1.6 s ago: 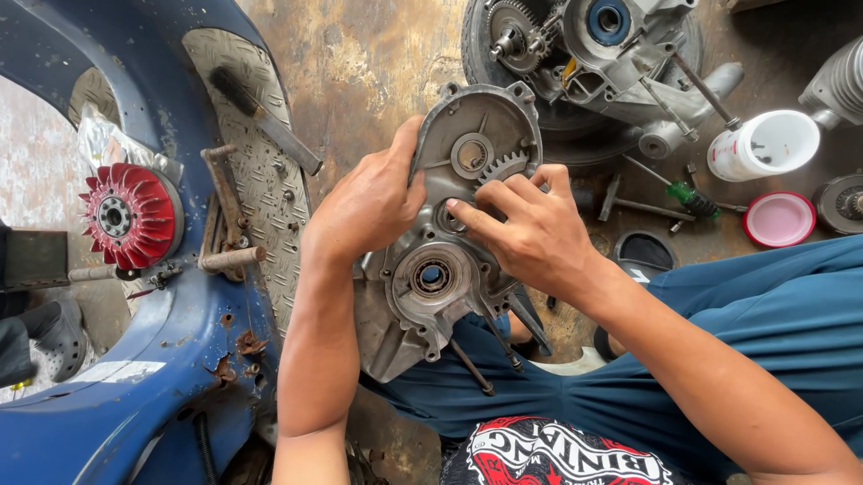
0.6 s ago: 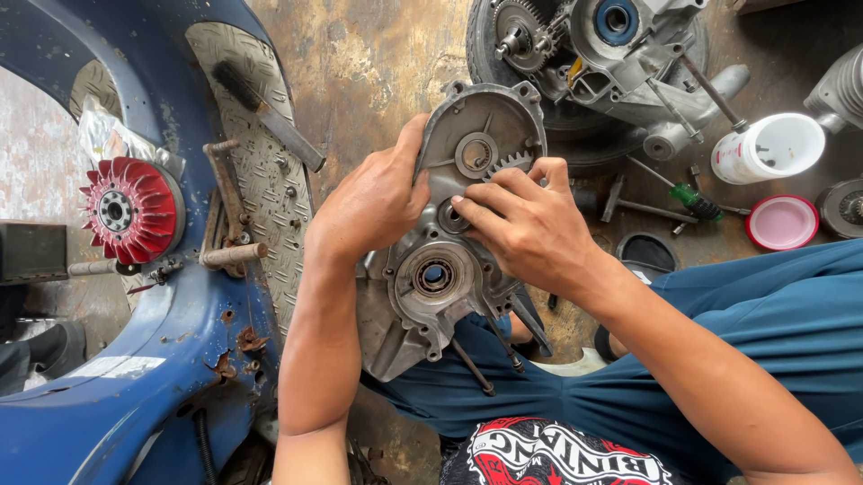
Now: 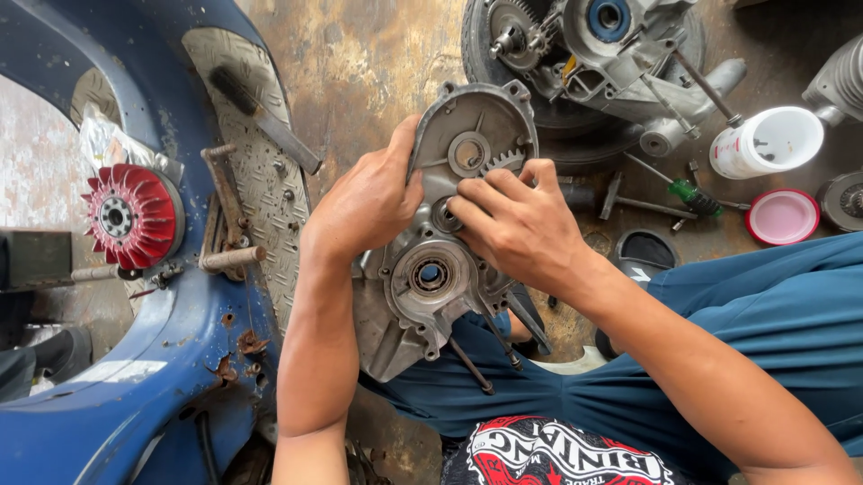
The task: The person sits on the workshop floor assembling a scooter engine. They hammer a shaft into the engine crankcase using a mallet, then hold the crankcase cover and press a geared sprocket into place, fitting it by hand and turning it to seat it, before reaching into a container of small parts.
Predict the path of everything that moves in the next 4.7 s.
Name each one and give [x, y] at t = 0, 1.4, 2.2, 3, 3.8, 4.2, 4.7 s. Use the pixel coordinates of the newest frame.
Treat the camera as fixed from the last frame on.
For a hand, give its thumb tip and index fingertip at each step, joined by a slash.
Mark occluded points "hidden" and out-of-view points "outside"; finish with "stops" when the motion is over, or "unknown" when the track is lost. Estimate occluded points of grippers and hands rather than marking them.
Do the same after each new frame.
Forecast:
right hand: [459, 214]/[452, 197] [470, 208]/[457, 212] [468, 226]/[463, 188] [489, 225]/[468, 184] [501, 232]/[466, 218] [495, 238]/[465, 211] [553, 250]/[556, 228]

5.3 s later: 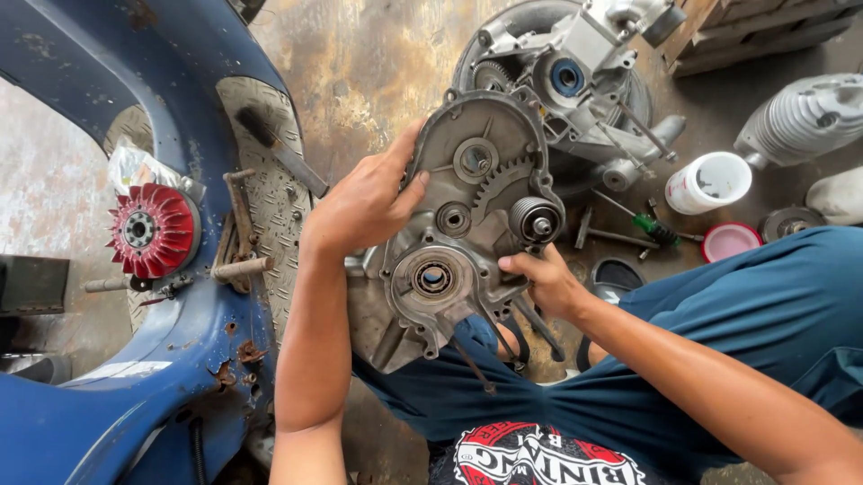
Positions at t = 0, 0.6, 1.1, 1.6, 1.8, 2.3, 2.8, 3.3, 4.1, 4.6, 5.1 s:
grey aluminium crankcase cover: [446, 229] [527, 145] [547, 139] [528, 138] [526, 139] [522, 141] [524, 139] [521, 141] [516, 143] stops
left hand: [426, 179]/[432, 120] [363, 132]/[370, 88] [408, 162]/[408, 135] [397, 159]/[402, 142] stops
right hand: [499, 266]/[494, 243] [584, 209]/[587, 172] [602, 195]/[604, 150] [587, 200]/[589, 161] [582, 200]/[585, 158] [573, 199]/[578, 158] [573, 198]/[578, 161] [569, 203]/[576, 168] [564, 211]/[571, 176] [563, 210]/[568, 176] [563, 214]/[566, 183]

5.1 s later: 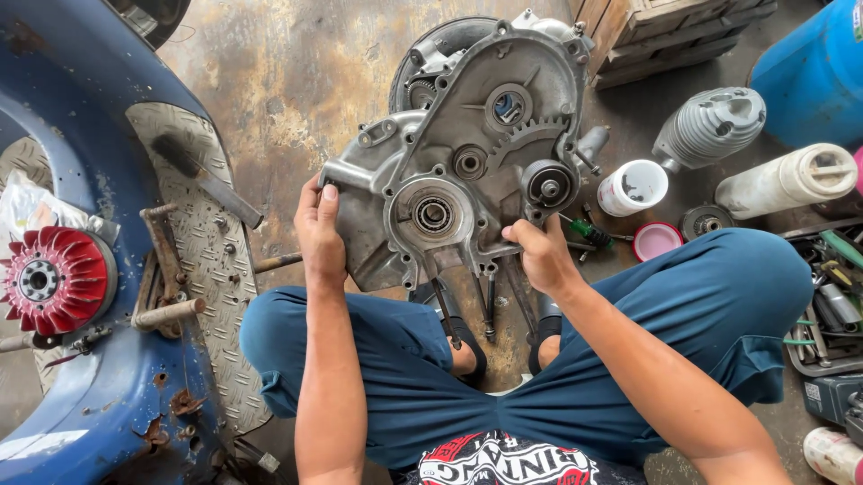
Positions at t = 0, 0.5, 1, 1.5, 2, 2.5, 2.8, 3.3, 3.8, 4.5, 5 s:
grey aluminium crankcase cover: [452, 171] [453, 172] [357, 176] [262, 168] [300, 129] [317, 136] [318, 143] [325, 156] [316, 142] [317, 158] [317, 158]
left hand: [328, 189]/[333, 173] [324, 190]/[329, 175] [195, 246]/[196, 216] [152, 159]/[150, 158] [247, 74]/[236, 73] [279, 84]/[264, 82] [292, 95]/[275, 91] [296, 107]/[280, 106] [296, 111]/[263, 100] [447, 135]/[426, 109] [446, 132]/[427, 107]
right hand: [507, 237]/[508, 204] [512, 233]/[514, 198] [449, 193]/[441, 191] [318, 154]/[317, 162] [344, 146]/[338, 154] [356, 163]/[355, 167] [345, 165]/[349, 167] [353, 179]/[353, 179] [365, 180]/[377, 184] [472, 146]/[463, 139] [510, 121]/[505, 109]

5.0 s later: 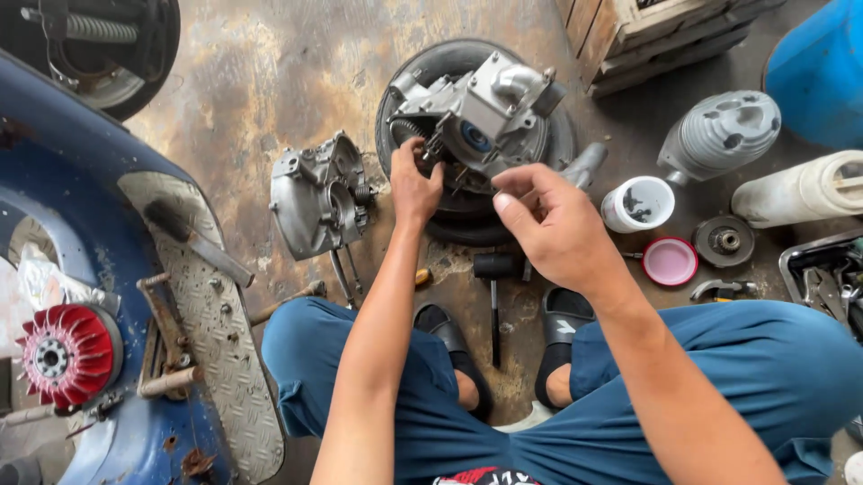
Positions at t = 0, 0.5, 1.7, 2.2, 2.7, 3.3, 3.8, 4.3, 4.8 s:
small dark steel gear: [430, 151] [432, 154] [430, 146] [427, 150] [414, 165] [412, 151] [424, 158] [429, 155] [432, 154]
left hand: [445, 165]/[423, 141] [440, 168]/[426, 143] [437, 164]/[420, 139] [433, 168]/[416, 145] [424, 180]/[405, 159] [426, 168]/[410, 143] [432, 172]/[415, 147] [437, 168]/[414, 146] [442, 165]/[418, 147]
right hand: [503, 203]/[497, 185] [495, 195]/[489, 180] [487, 184]/[481, 161] [484, 183]/[479, 161] [482, 187]/[478, 162] [501, 197]/[496, 166] [504, 189]/[504, 166] [498, 191]/[498, 170] [495, 195]/[495, 171]

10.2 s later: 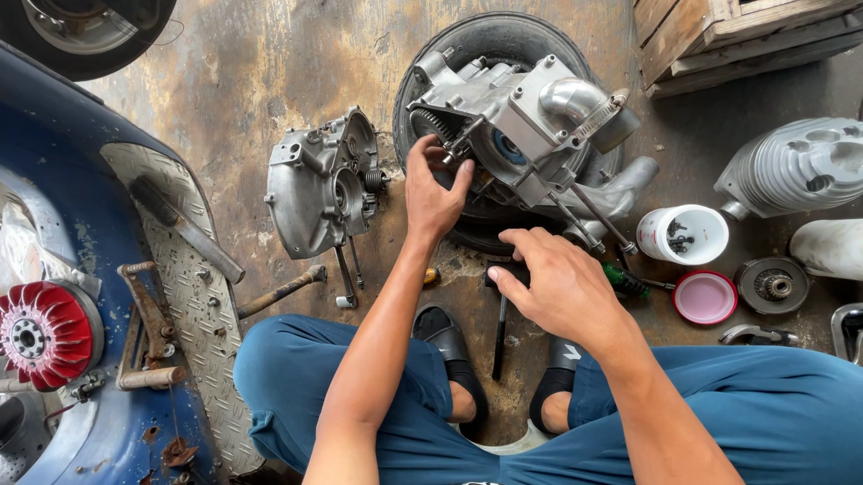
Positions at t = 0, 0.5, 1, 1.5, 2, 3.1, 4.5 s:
small dark steel gear: [457, 148] [460, 142] [460, 142] [460, 142] [460, 142] [454, 147] [434, 146]
left hand: [464, 164]/[433, 140] [515, 204]/[506, 165] [491, 199]/[497, 159] [471, 178]/[477, 153] [447, 139]/[447, 155] [462, 161]/[447, 132] [441, 158]/[429, 132]
right hand: [496, 273]/[505, 239] [494, 279]/[501, 241] [489, 283]/[497, 242] [490, 284]/[495, 242] [491, 285]/[497, 242] [491, 285]/[496, 241] [521, 259]/[522, 216]

